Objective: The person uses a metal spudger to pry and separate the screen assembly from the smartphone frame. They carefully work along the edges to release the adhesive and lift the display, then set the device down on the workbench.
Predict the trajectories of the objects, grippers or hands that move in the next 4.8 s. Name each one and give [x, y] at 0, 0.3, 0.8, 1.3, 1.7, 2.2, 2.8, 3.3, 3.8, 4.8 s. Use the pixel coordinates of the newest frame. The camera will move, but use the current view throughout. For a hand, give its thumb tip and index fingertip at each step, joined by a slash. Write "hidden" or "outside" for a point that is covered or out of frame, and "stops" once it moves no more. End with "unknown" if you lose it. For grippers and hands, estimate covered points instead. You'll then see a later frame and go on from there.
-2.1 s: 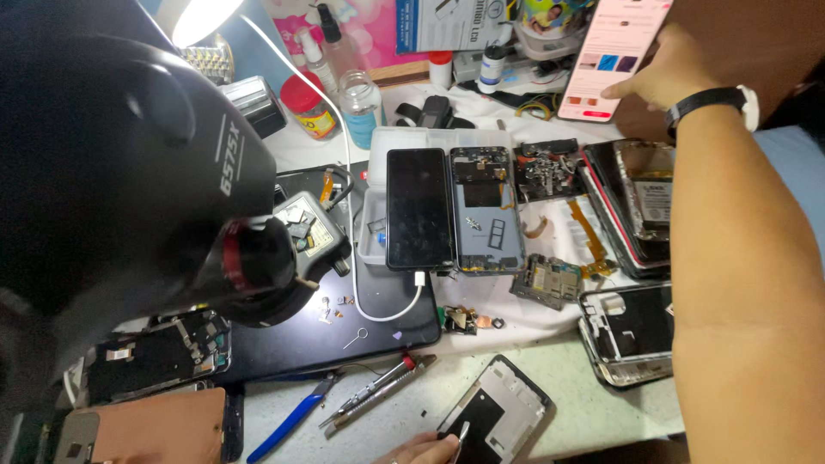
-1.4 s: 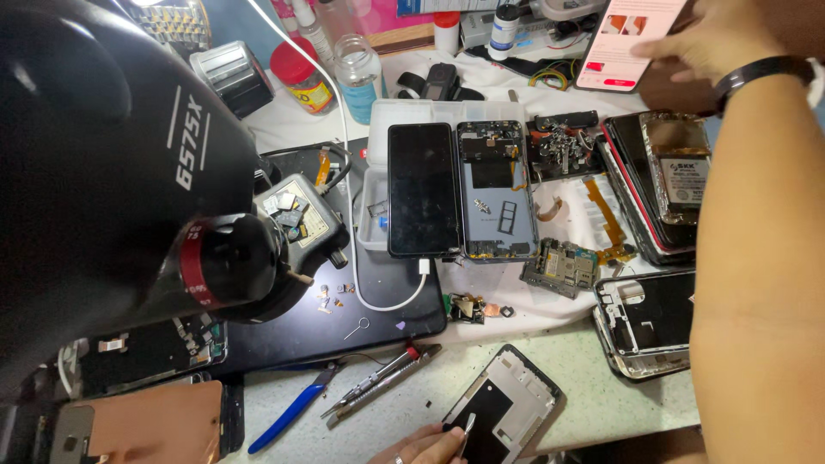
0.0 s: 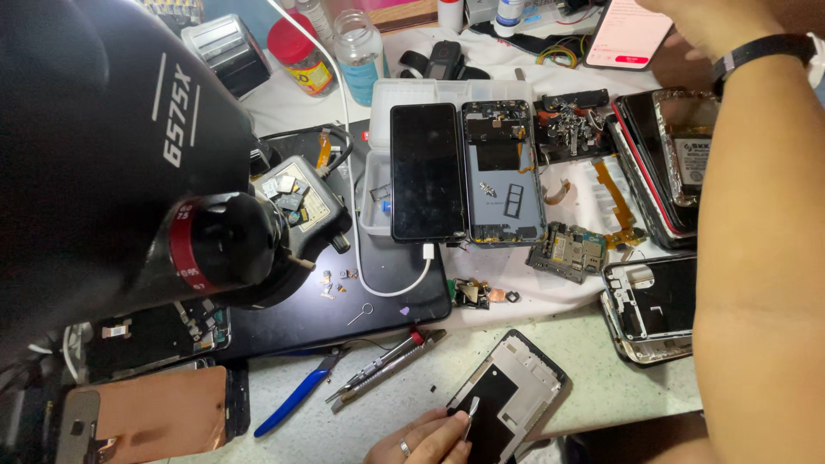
silver and black phone frame: [507, 392] [507, 392] [507, 392] [483, 396] [484, 408] [485, 400] [487, 397] [486, 401] [487, 403] [490, 406]
metal spudger: [468, 420] [470, 421] [444, 456] outside [442, 461] outside outside outside outside [460, 444]
left hand: [468, 442]/[465, 434] [471, 444]/[463, 437] [454, 446]/[453, 441] [452, 462]/[457, 452] [455, 452]/[460, 443] [450, 451]/[453, 447] [449, 445]/[451, 439] [450, 442]/[451, 436] [450, 441]/[449, 437] [477, 425]/[474, 421]
right hand: [645, 1]/outside outside/[663, 10] [772, 15]/[775, 32] [493, 412]/[484, 377] [479, 386]/[485, 368] [492, 361]/[498, 356] [518, 397]/[518, 369] [516, 399]/[495, 368] [516, 398]/[495, 366] [515, 394]/[519, 349]

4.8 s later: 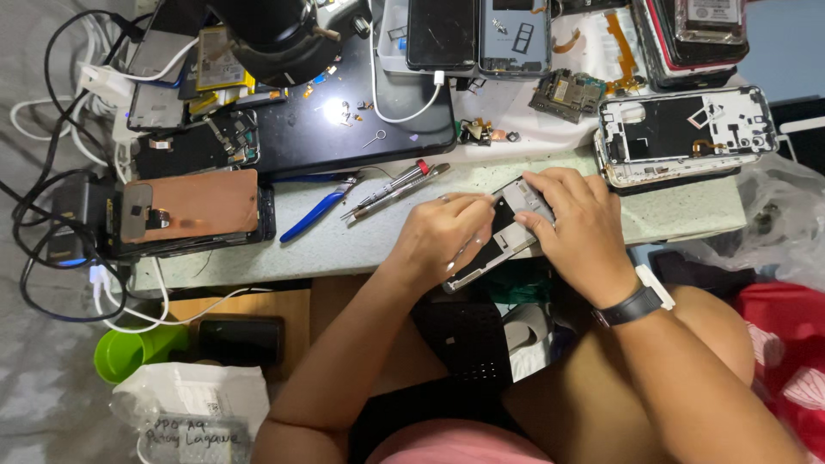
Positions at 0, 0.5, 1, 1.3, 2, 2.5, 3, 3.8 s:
silver and black phone frame: [496, 235] [499, 235] [500, 236] [498, 239] [501, 236] [499, 236] [498, 233] [515, 219]
metal spudger: [467, 244] [473, 247] [473, 251] [475, 250] [473, 254] [469, 254] [459, 269] [452, 261]
left hand: [484, 230]/[481, 221] [488, 235]/[485, 226] [487, 233]/[484, 226] [490, 228]/[492, 222] [488, 233]/[489, 225] [483, 236]/[484, 229] [467, 259]/[470, 252] [465, 250]/[463, 245]
right hand: [519, 220]/[527, 179] [518, 220]/[527, 178] [517, 220]/[525, 177] [516, 221]/[524, 178] [517, 220]/[523, 177] [516, 219]/[523, 175] [514, 207]/[518, 177] [565, 170]/[566, 164]

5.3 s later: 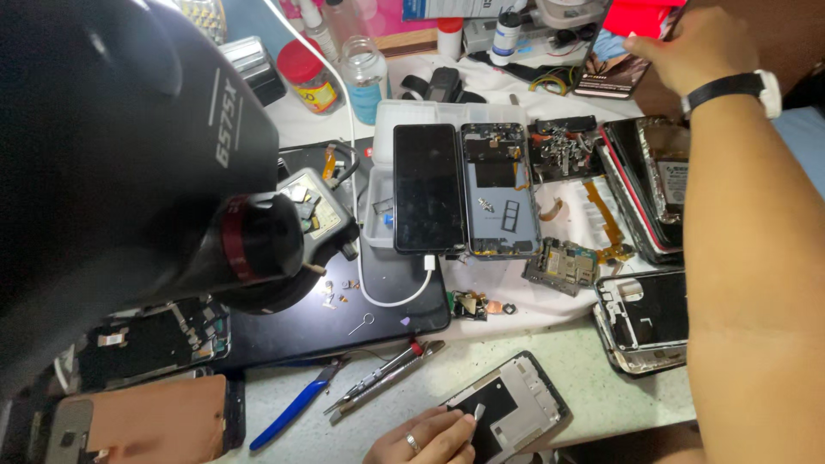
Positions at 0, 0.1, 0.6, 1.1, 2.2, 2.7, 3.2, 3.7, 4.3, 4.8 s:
silver and black phone frame: [505, 407] [505, 407] [505, 407] [455, 429] [456, 429] [461, 429] [467, 429] [471, 426] stops
metal spudger: [474, 423] [472, 424] outside outside outside outside outside outside outside [458, 463]
left hand: [468, 447]/[465, 430] [464, 453]/[462, 447] outside/[455, 459] outside outside outside outside/[451, 463] [462, 460]/[463, 453] [465, 448]/[467, 442] [474, 442]/[474, 438]
right hand: [631, 46]/[663, 44] [640, 47]/[672, 55] [664, 158]/[670, 136] [470, 426]/[462, 402] [477, 430]/[461, 402] [479, 427]/[469, 397] [482, 427]/[478, 391] [482, 425]/[482, 387] [483, 422]/[482, 379] [487, 420]/[484, 375]

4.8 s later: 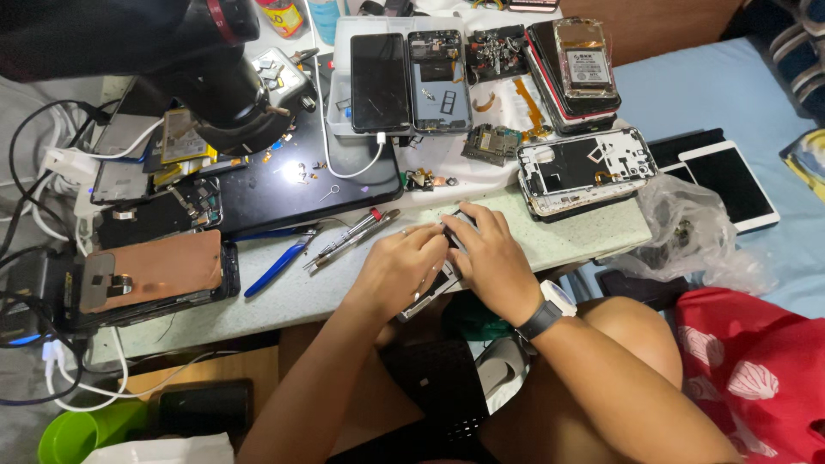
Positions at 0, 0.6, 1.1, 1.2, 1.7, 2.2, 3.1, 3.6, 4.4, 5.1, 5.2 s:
metal spudger: [424, 276] [425, 278] [423, 281] [417, 286] [407, 297] [379, 317] [421, 281] [427, 278] [428, 273] stops
left hand: [437, 262]/[435, 252] [439, 260]/[437, 250] [438, 261]/[436, 250] [434, 265]/[432, 256] [420, 275]/[418, 266] [394, 288]/[385, 291] [433, 266]/[433, 256] [442, 259]/[439, 249] stops

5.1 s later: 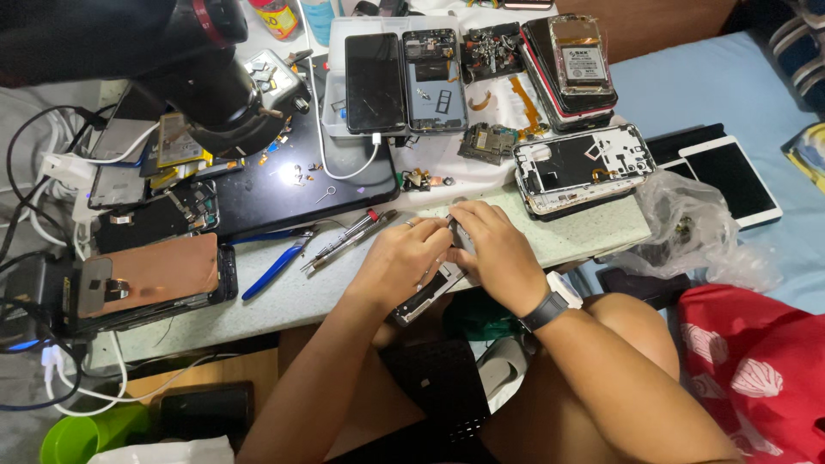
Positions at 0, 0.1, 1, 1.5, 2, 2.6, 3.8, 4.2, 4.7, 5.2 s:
silver and black phone frame: [442, 272] [442, 272] [438, 276] [436, 274] [433, 271] [423, 266] [425, 267] [418, 268] [420, 264] [425, 264]
metal spudger: [428, 269] [431, 268] [421, 266] [387, 291] [385, 286] [379, 272] stops
left hand: [442, 256]/[441, 246] [443, 254]/[441, 245] [438, 255]/[437, 246] [411, 293]/[408, 278] [403, 284]/[402, 274] [389, 272]/[395, 262] [390, 271]/[394, 263] [389, 273]/[394, 261] stops
right hand: [448, 255]/[452, 211] [447, 256]/[451, 211] [444, 254]/[449, 211] [442, 227]/[447, 218] [453, 219]/[453, 213] [464, 229]/[460, 224] [466, 220]/[456, 214] [458, 231]/[458, 232] [458, 226]/[459, 228] [478, 212]/[458, 201]

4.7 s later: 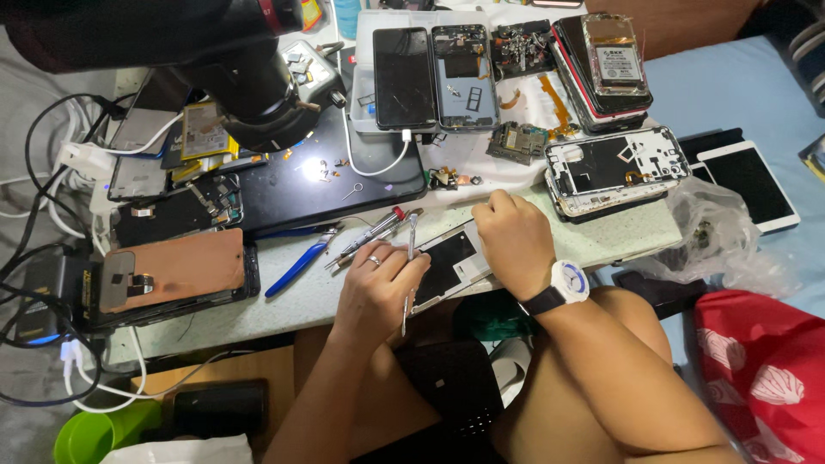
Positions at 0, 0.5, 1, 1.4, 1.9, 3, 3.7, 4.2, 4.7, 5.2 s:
silver and black phone frame: [447, 262] [455, 261] [450, 267] [450, 262] [454, 264] [454, 263] [332, 223] [412, 234] [381, 221] [376, 218]
metal spudger: [409, 271] [410, 272] [408, 276] [409, 274] [410, 276] [416, 278] [262, 302] [339, 282] [301, 284] [291, 285]
left hand: [417, 273]/[422, 259] [418, 276]/[423, 261] [419, 275]/[422, 264] [418, 276]/[424, 264] [419, 274]/[424, 262] [450, 309]/[430, 271] [309, 304]/[283, 285] [383, 294]/[361, 277] [349, 286]/[326, 270] [332, 294]/[315, 276]
right hand: [486, 223]/[487, 225] [508, 209]/[488, 197] [482, 222]/[487, 211] [484, 210]/[491, 212] [486, 209]/[498, 208] [481, 261]/[485, 249] [447, 289]/[440, 229] [408, 335]/[421, 247] [525, 339]/[516, 305] [345, 378]/[335, 311]

